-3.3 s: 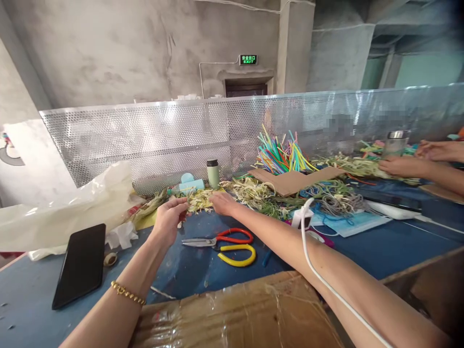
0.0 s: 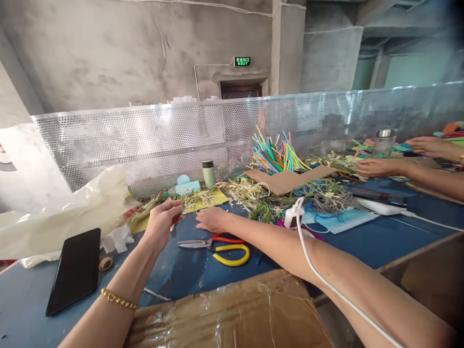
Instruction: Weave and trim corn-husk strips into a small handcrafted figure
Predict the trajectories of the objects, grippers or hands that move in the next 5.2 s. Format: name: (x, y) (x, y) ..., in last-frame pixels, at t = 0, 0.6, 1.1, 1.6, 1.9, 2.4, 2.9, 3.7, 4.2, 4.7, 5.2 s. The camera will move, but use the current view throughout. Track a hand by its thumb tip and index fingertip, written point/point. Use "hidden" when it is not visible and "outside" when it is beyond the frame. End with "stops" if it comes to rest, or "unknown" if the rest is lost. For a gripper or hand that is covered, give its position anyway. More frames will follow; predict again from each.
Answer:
small woven corn-husk figure: (176, 218) (177, 218) (183, 213) (186, 213) (192, 213) (203, 219) (200, 219) (196, 208) (199, 216) stops
left hand: (187, 207)/(184, 205) (187, 208)/(185, 206) (190, 209)/(188, 207) (193, 210)/(189, 208) (196, 214)/(192, 211) (210, 218)/(204, 208) (206, 216)/(203, 217) (201, 210)/(196, 207) (203, 211)/(199, 220) (202, 211)/(197, 223) (204, 215)/(199, 221)

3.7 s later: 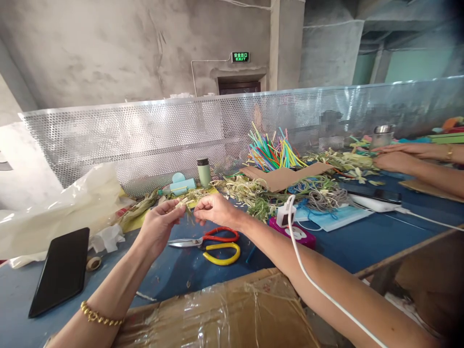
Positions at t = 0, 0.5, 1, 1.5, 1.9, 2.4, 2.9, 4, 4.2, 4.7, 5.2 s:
small woven corn-husk figure: (184, 206) (187, 214) (186, 214) (188, 213) (188, 214) (188, 214) (190, 214) (189, 214) (189, 214) (190, 215) (186, 213)
left hand: (189, 208)/(185, 205) (191, 209)/(188, 218) (191, 209)/(185, 221) (193, 213)/(188, 219) (194, 214)/(190, 220) (193, 217)/(190, 220) (195, 218)/(191, 219) (193, 219)/(188, 221) (192, 222)/(189, 222) (193, 216)/(189, 219) (190, 213)/(187, 220)
right hand: (194, 214)/(196, 217) (193, 213)/(195, 218) (199, 202)/(200, 207) (197, 211)/(197, 217) (197, 216)/(197, 221) (198, 213)/(199, 218) (196, 220)/(197, 223) (196, 223)/(197, 225) (195, 225)/(196, 225) (195, 221)/(194, 223) (194, 215)/(195, 221)

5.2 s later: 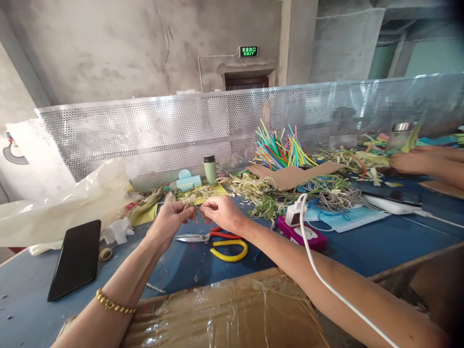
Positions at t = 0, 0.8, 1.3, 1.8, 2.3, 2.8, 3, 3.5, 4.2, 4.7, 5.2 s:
small woven corn-husk figure: (194, 209) (189, 209) (183, 206) (196, 210) (197, 210) (197, 208) (197, 209) (198, 209) (195, 209) (195, 206) (202, 210)
left hand: (198, 209)/(195, 216) (196, 210)/(191, 219) (190, 204)/(185, 214) (202, 212)/(198, 216) (201, 214)/(199, 214) (202, 213)/(197, 216) (201, 213)/(197, 214) (200, 213)/(197, 215) (199, 210)/(193, 218) (199, 215)/(195, 222) (205, 212)/(202, 217)
right hand: (202, 211)/(203, 217) (212, 213)/(210, 216) (217, 203)/(218, 209) (201, 214)/(203, 218) (204, 218)/(205, 221) (207, 217)/(207, 217) (204, 217)/(205, 219) (204, 218)/(205, 220) (201, 214)/(205, 220) (204, 199)/(205, 204) (200, 198)/(205, 203)

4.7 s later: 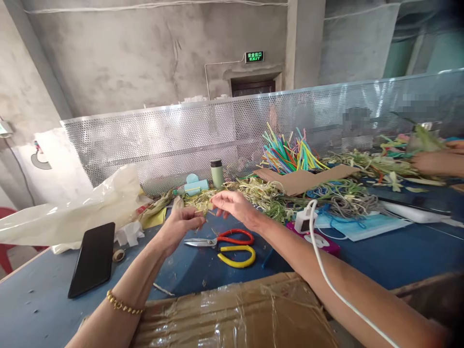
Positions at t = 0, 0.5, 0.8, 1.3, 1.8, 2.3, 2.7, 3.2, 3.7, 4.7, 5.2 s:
small woven corn-husk figure: (203, 212) (209, 215) (210, 215) (213, 216) (209, 214) (208, 211) (201, 206) (210, 197) (205, 202) (208, 213) (207, 209)
left hand: (207, 221)/(202, 227) (212, 217)/(210, 222) (214, 215)/(213, 222) (218, 221)/(214, 227) (214, 216)/(214, 222) (212, 215)/(210, 217) (202, 211)/(204, 206) (205, 213)/(212, 202) (201, 202)/(204, 207) (210, 212)/(211, 216) (208, 211)/(208, 213)
right hand: (211, 204)/(212, 209) (208, 204)/(212, 208) (207, 206)/(212, 211) (208, 208)/(215, 215) (208, 205)/(216, 214) (214, 192)/(217, 203) (200, 215)/(203, 214) (211, 202)/(212, 211) (204, 209)/(213, 221) (210, 208)/(212, 213) (209, 201)/(213, 210)

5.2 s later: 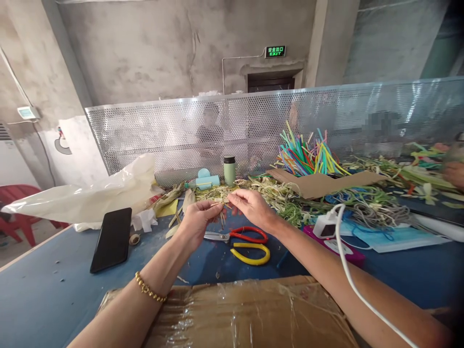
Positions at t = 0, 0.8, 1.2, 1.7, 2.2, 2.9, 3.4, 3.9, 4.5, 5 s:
small woven corn-husk figure: (224, 204) (226, 199) (223, 199) (223, 205) (200, 199) (207, 195) hidden hidden hidden (226, 194)
left hand: (227, 206)/(225, 208) (228, 205)/(226, 205) (225, 204)/(222, 204) (226, 209)/(222, 214) (208, 202)/(204, 202) (210, 194)/(207, 192) (223, 192)/(223, 191) (215, 180)/(214, 181) (216, 171)/(215, 172) (222, 199)/(226, 198)
right hand: (227, 196)/(229, 206) (228, 193)/(230, 202) (220, 210)/(228, 216) (222, 207)/(230, 215) (215, 251)/(216, 248) (230, 316)/(208, 295) (230, 315)/(211, 299) (231, 307)/(215, 300) (230, 308)/(217, 301) (229, 306)/(209, 297)

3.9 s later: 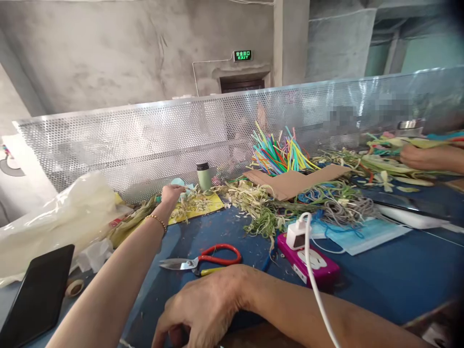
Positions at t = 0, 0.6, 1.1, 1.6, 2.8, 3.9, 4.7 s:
small woven corn-husk figure: hidden hidden (199, 204) hidden (238, 168) (202, 184) (175, 188)
left hand: (185, 190)/(185, 192) (184, 180)/(184, 182) (195, 211)/(199, 209) unknown
right hand: outside outside outside outside outside outside (210, 197)/(206, 201)

